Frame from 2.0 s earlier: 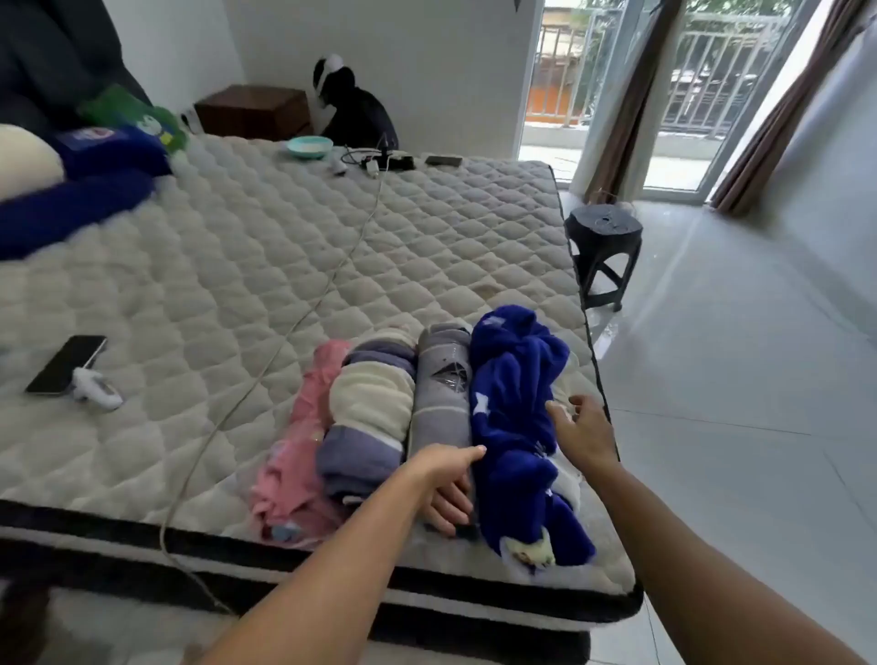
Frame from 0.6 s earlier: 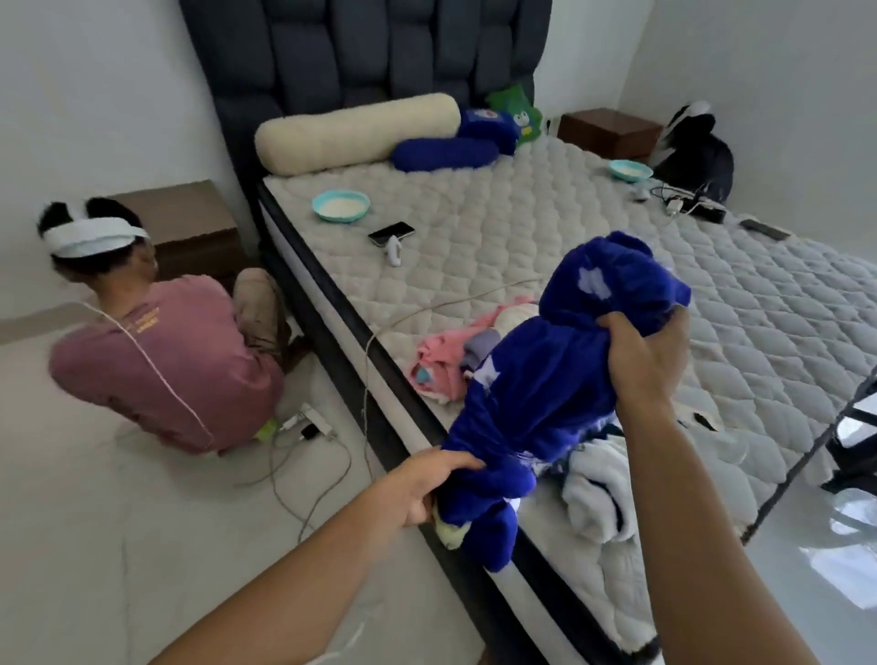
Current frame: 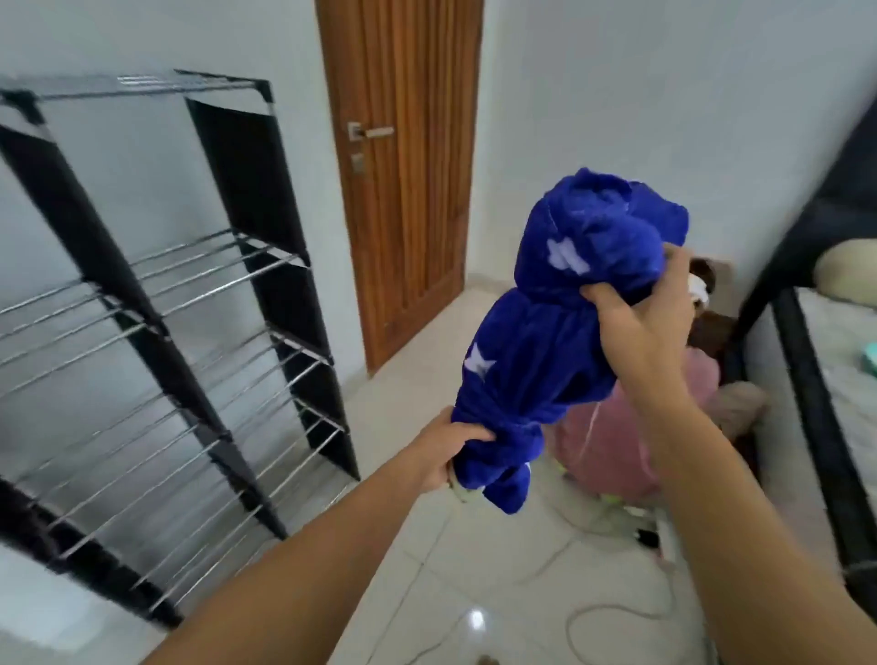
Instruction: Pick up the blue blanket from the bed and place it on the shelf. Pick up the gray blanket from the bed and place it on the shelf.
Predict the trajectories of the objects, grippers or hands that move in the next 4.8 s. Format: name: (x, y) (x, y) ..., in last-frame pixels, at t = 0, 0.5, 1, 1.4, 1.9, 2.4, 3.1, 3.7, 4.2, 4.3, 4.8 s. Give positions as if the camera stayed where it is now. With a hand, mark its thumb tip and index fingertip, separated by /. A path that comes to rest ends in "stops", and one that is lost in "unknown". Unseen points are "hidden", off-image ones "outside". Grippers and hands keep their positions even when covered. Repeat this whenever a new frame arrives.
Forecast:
blue blanket with white stars: (551, 336) (302, 228) (256, 216) (253, 216) (252, 230) (248, 219) (313, 244) hidden hidden hidden hidden
left hand: (497, 439)/(505, 421) (332, 317)/(312, 301) (270, 260)/(259, 245) (252, 229)/(248, 241) (230, 218)/(225, 218) (242, 209)/(231, 203) (506, 308)/(512, 301) outside outside outside outside
right hand: (591, 285)/(628, 253) (299, 185)/(299, 154) (220, 171)/(212, 154) (227, 182)/(228, 170) (244, 211)/(259, 213) (266, 209)/(269, 204) (569, 343)/(574, 340) outside outside outside outside

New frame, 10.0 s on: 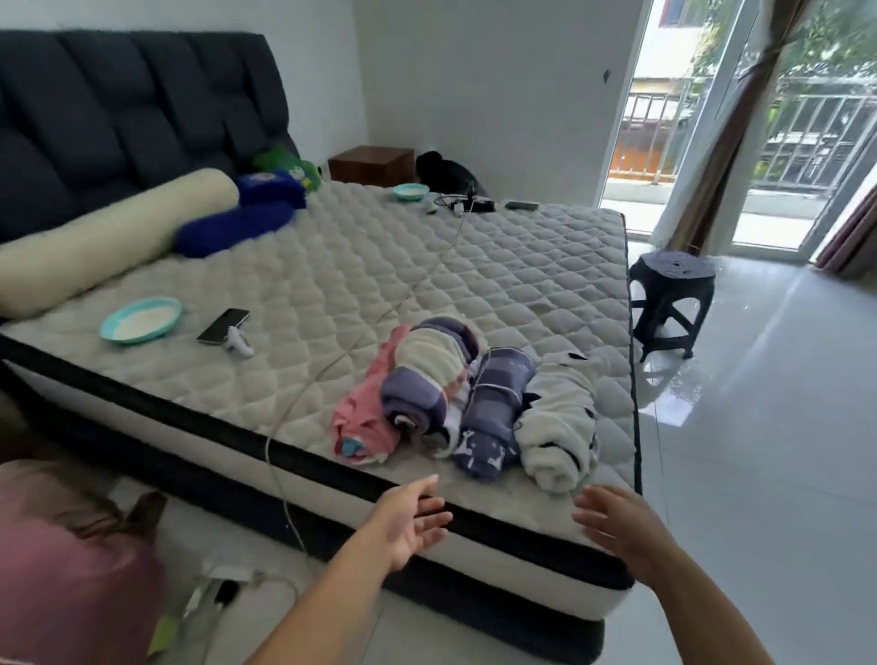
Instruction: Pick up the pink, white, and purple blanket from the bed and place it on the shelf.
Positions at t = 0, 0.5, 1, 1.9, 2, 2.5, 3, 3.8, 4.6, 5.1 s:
pink, white and purple blanket: (429, 370) (424, 351) (427, 349) (392, 319) (362, 314) outside hidden hidden hidden hidden
left hand: (438, 483)/(441, 494) (392, 372)/(403, 399) (391, 378)/(404, 404) (343, 350)/(348, 370) (310, 354)/(315, 372) outside unknown
right hand: (584, 492)/(577, 492) (502, 357)/(499, 358) (444, 313)/(460, 317) (411, 284)/(423, 292) (380, 275)/(392, 281) outside unknown

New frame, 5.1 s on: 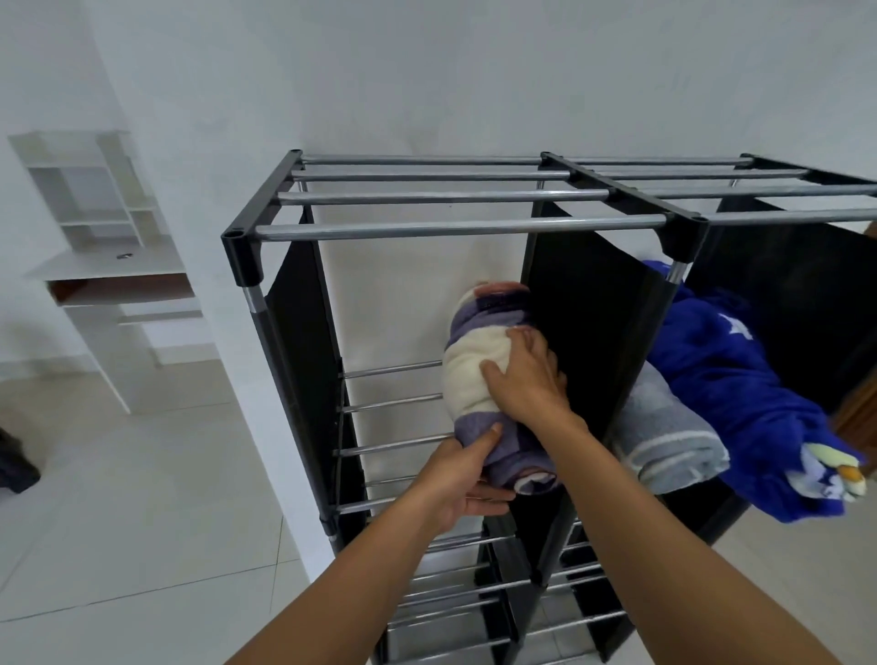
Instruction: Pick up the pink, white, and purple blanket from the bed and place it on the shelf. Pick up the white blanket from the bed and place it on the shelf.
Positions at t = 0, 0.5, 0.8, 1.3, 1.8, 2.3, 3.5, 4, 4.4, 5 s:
left hand: (504, 423)/(504, 441) (496, 458)/(493, 463) outside unknown
right hand: (483, 360)/(509, 329) (516, 443)/(533, 393) outside/(734, 643) unknown

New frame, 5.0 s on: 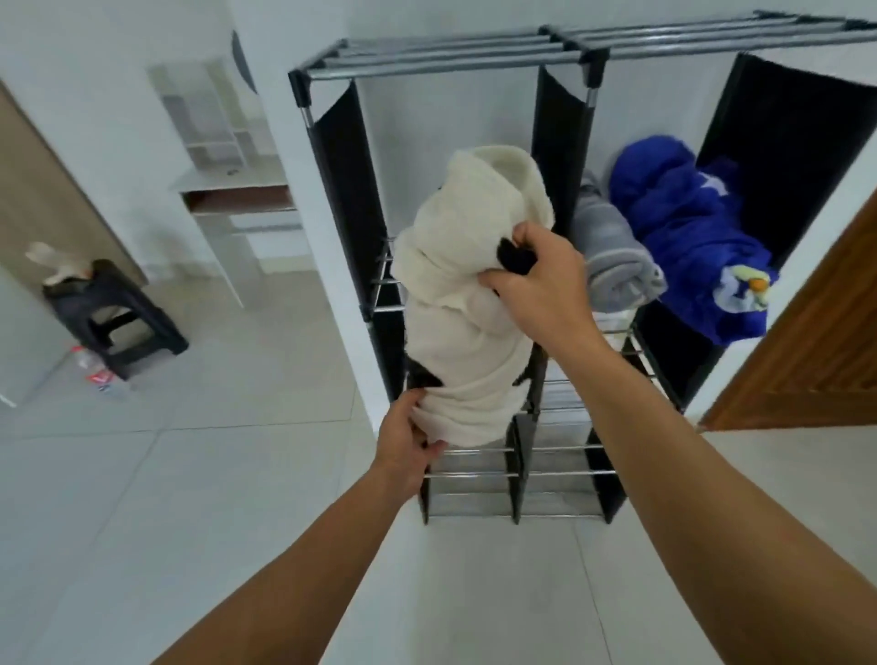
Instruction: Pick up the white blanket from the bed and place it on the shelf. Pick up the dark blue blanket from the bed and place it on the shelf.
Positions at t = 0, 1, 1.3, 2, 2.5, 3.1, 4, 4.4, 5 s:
white blanket with black patches: (466, 302) (415, 249) stops
left hand: (427, 393)/(437, 392) (412, 277)/(398, 253) (417, 285)/(398, 264) (498, 408)/(502, 405) outside unknown
right hand: (481, 275)/(503, 268) (402, 209)/(420, 204) (405, 216)/(435, 210) (587, 352)/(582, 342) unknown

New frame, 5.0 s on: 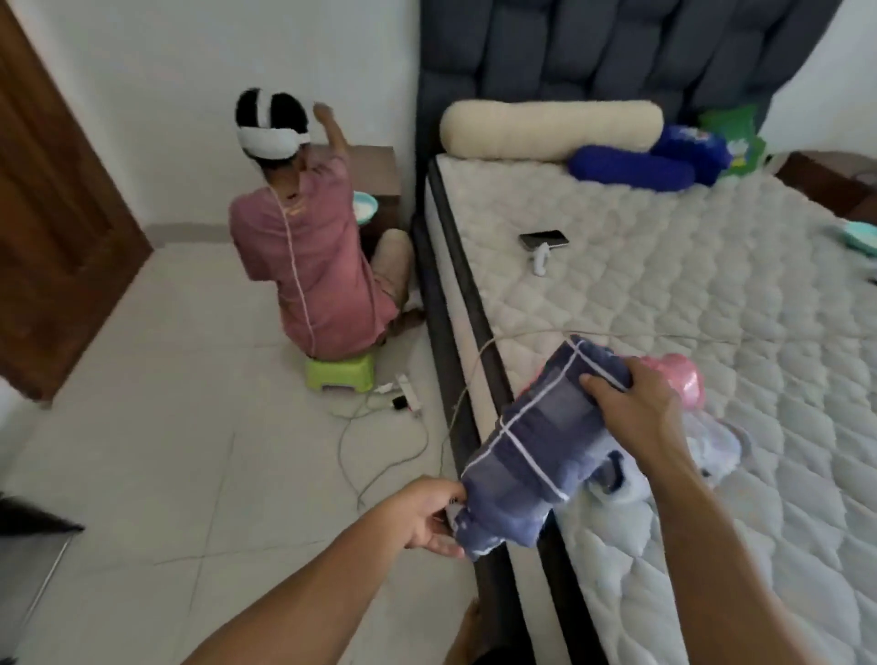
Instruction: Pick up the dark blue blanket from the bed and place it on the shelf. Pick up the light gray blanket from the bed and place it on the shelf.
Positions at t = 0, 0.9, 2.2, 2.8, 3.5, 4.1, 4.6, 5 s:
dark blue blanket tied with string: (541, 446) outside outside outside outside hidden hidden hidden
light gray blanket: (699, 450) (699, 450) (699, 450) (699, 450) (699, 450) (699, 450) (699, 450) (672, 458)
left hand: (472, 507)/(475, 513) outside outside outside (61, 398)/(62, 400) (443, 459)/(436, 457) (641, 458)/(622, 468) (645, 476)/(612, 485)
right hand: (584, 374)/(599, 371) outside outside outside (164, 387)/(185, 384) (561, 531)/(563, 531) (730, 492)/(742, 506) (709, 426)/(718, 464)

